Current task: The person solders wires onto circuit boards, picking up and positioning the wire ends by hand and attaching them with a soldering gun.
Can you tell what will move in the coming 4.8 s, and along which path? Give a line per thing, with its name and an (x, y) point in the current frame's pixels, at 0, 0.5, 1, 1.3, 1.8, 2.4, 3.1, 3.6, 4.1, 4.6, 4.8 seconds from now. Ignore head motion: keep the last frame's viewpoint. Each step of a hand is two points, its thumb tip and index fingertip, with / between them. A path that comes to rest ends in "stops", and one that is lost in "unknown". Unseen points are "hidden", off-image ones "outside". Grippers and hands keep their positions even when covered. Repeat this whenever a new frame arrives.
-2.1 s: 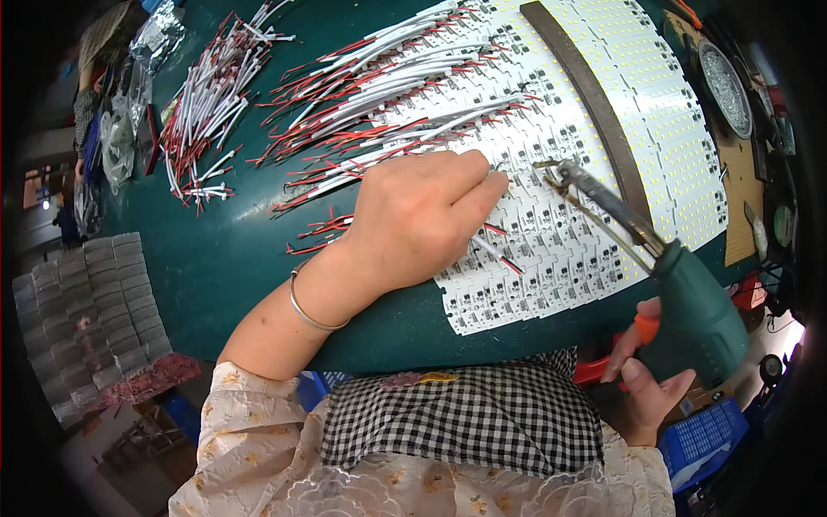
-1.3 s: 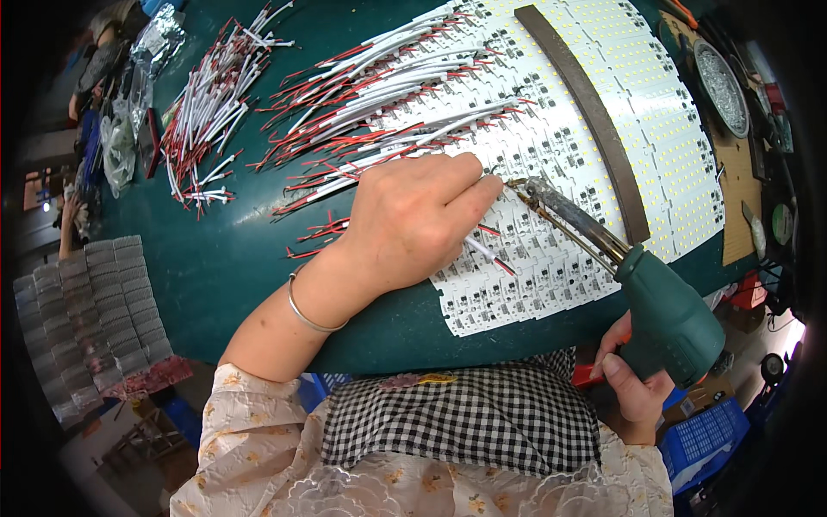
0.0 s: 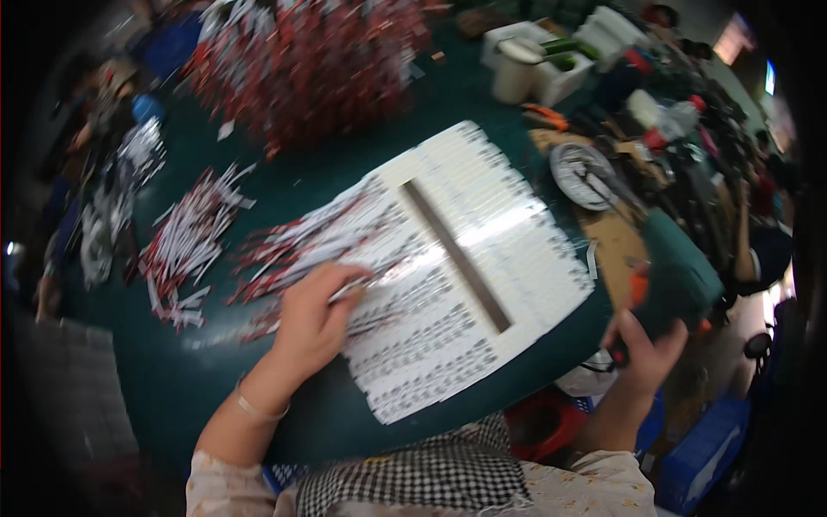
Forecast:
green soldering gun: (665, 258) (582, 311) (568, 333) (557, 333) (541, 335) (570, 329) (551, 355) (558, 357) (579, 332) stops
small bunch of white and red wires: (318, 304) (336, 302) (346, 333) (348, 338) (349, 339) (349, 340) (349, 335) (351, 341) (348, 340) (351, 311) (349, 313)
left hand: (351, 293)/(363, 269) (362, 287)/(372, 279) (377, 318)/(397, 305) (377, 318)/(398, 303) (383, 316)/(398, 303) (380, 317)/(398, 303) (378, 321)/(405, 308) (377, 329)/(404, 309) (380, 323)/(406, 308) (390, 299)/(408, 277) (388, 306)/(403, 283)
right hand: (627, 314)/(648, 270) (552, 376)/(568, 320) (536, 397)/(550, 346) (528, 399)/(539, 352) (519, 402)/(525, 356) (537, 390)/(549, 348) (519, 418)/(531, 367) (512, 422)/(523, 383) (542, 394)/(555, 350) stops

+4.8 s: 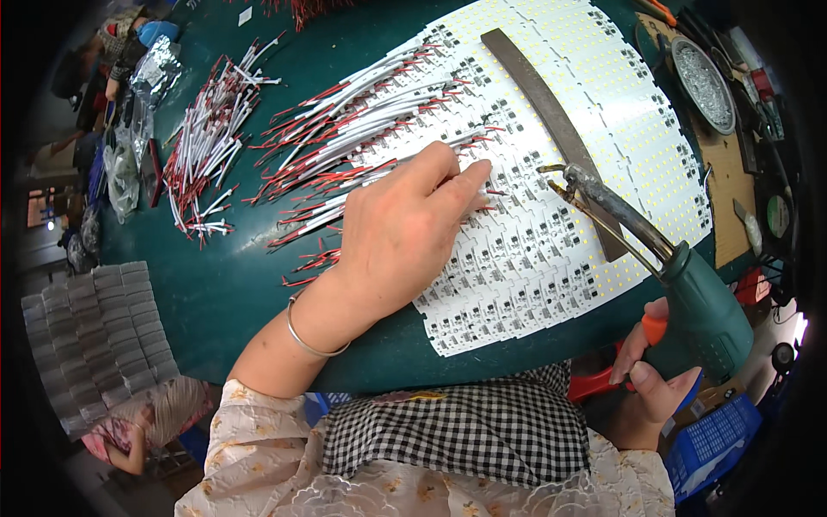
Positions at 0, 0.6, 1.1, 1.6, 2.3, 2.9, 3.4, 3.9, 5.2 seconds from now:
green soldering gun: (694, 284) (682, 279) (682, 277) (665, 272) (664, 270) (687, 270) (678, 300) (655, 306) (764, 184)
small bunch of white and red wires: (404, 209) (406, 217) (405, 219) (406, 220) (406, 218) (408, 220) (410, 222) (410, 225) (385, 214)
left hand: (459, 200)/(484, 170) (447, 201)/(489, 186) (443, 210)/(484, 191) (445, 211)/(485, 192) (453, 204)/(488, 190) (451, 205)/(487, 189) (456, 204)/(494, 195) (459, 204)/(496, 198) (440, 215)/(475, 203)
right hand: (641, 359)/(658, 296) (630, 357)/(649, 292) (630, 354)/(649, 291) (615, 355)/(636, 290) (615, 350)/(634, 290) (634, 346)/(652, 288) (623, 373)/(643, 311) (600, 375)/(625, 317) (734, 186)/(738, 177)

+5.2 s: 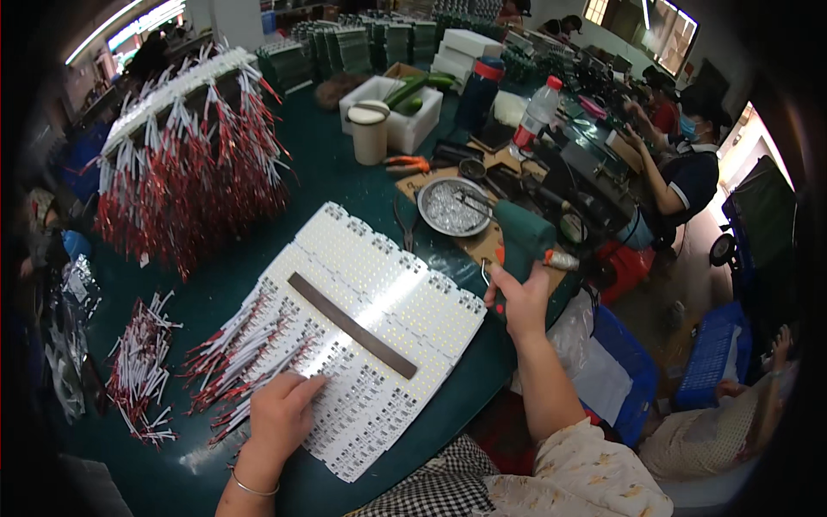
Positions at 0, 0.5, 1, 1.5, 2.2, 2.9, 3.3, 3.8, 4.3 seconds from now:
green soldering gun: (521, 235) (536, 254) (510, 273) (505, 286) (491, 299) (516, 314) (508, 338) (486, 357) (475, 359)
thick bundle of white and red wires: hidden hidden (134, 395) (140, 379) (142, 427) (214, 381) (287, 402) (293, 413) (293, 410)
left hand: (306, 396)/(320, 382) (222, 440)/(224, 432) (164, 400)/(145, 386) (153, 377)/(147, 368) (124, 408)/(120, 400) (243, 372)/(239, 356) (299, 393)/(314, 367) (318, 390)/(325, 370) (323, 386)/(324, 368)
right hand: (492, 263)/(498, 252) (513, 312)/(522, 280) (488, 321)/(490, 287) (480, 349)/(484, 304) (470, 362)/(476, 318) (500, 388)/(500, 337) (494, 404)/(497, 353) (472, 424)/(474, 374) (465, 425)/(466, 378)

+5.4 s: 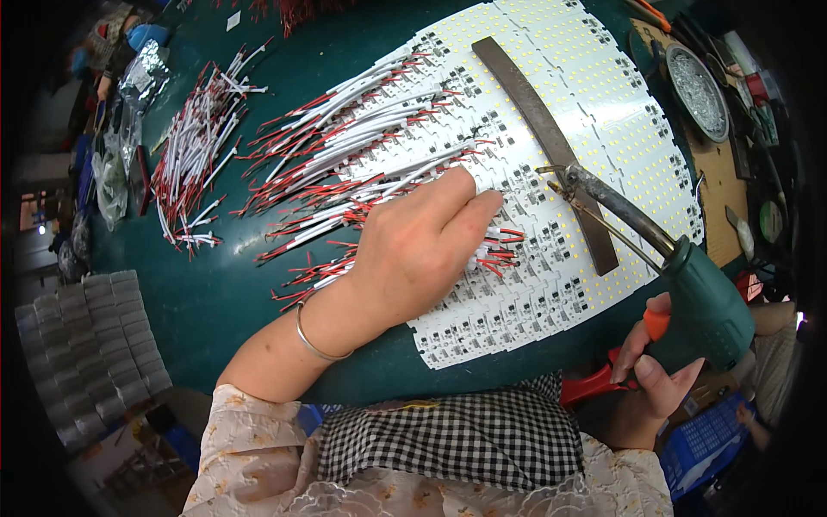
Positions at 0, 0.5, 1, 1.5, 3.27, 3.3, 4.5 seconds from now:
green soldering gun: (696, 278) (672, 304) (647, 319) (702, 299) (685, 285) (685, 285) (702, 275)
right hand: (646, 354)/(661, 294) (618, 379)/(643, 316) (593, 387)/(620, 336) (650, 372)/(668, 308) (636, 361)/(653, 297) (635, 360)/(652, 296) (641, 353)/(658, 293)

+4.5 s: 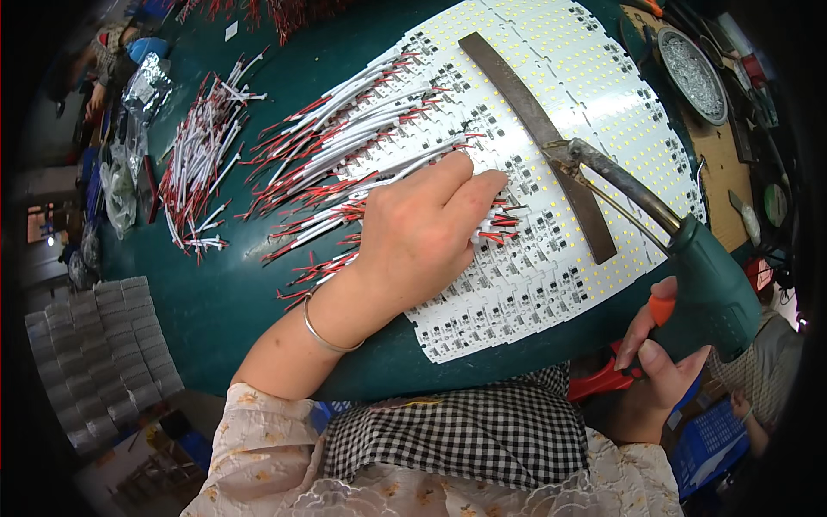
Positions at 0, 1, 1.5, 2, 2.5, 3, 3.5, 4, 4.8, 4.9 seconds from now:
green soldering gun: (704, 261) (668, 291) (684, 296) (709, 293) (641, 329) (611, 348) (585, 346) (571, 344) (582, 368) (579, 366)
thick bundle of white and red wires: (411, 242) (411, 233) (412, 241) (398, 272) (340, 306) (342, 319) (354, 323) stops
left hand: (465, 216)/(499, 181) (445, 210)/(501, 188) (465, 209)/(495, 194) (451, 237)/(487, 207) (365, 295)/(385, 279) (363, 309)/(388, 296) (380, 314)/(396, 296) (379, 316)/(392, 301) (367, 312)/(399, 305) (368, 313)/(400, 306)
right hand: (644, 343)/(661, 281) (616, 369)/(633, 316) (625, 361)/(643, 313) (653, 363)/(674, 300) (581, 408)/(606, 335) (555, 424)/(584, 353) (537, 416)/(556, 363) (532, 407)/(546, 362) (531, 435)/(551, 380) (537, 427)/(545, 387)

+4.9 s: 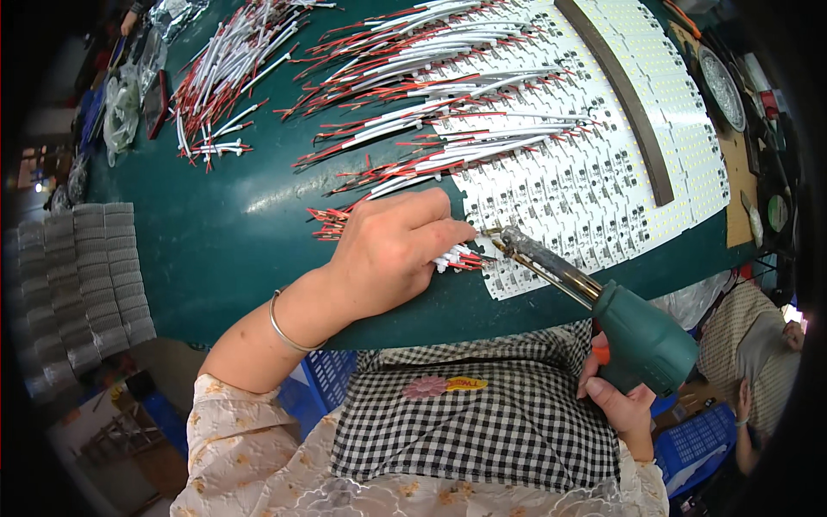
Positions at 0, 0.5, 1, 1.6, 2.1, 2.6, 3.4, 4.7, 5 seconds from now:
green soldering gun: (628, 317) (622, 322) (670, 304) (687, 286) (677, 289) (667, 288) (642, 290) (647, 308) (636, 309)
thick bundle of white and red wires: (398, 242) (401, 248) (401, 249) (404, 223) (415, 233) (418, 239) (420, 240) (414, 241) (415, 245)
left hand: (416, 241)/(463, 230) (427, 247)/(465, 231) (429, 251)/(466, 232) (445, 212)/(448, 212) (430, 226)/(470, 205) (436, 231)/(475, 213) (439, 233)/(476, 209) (431, 237)/(480, 223) (443, 241)/(478, 222)
right hand: (585, 384)/(593, 341) (574, 386)/(588, 344) (612, 377)/(630, 316) (625, 366)/(643, 301) (630, 358)/(641, 302) (619, 361)/(632, 304) (596, 363)/(614, 307) (599, 380)/(614, 323) (593, 374)/(610, 327)

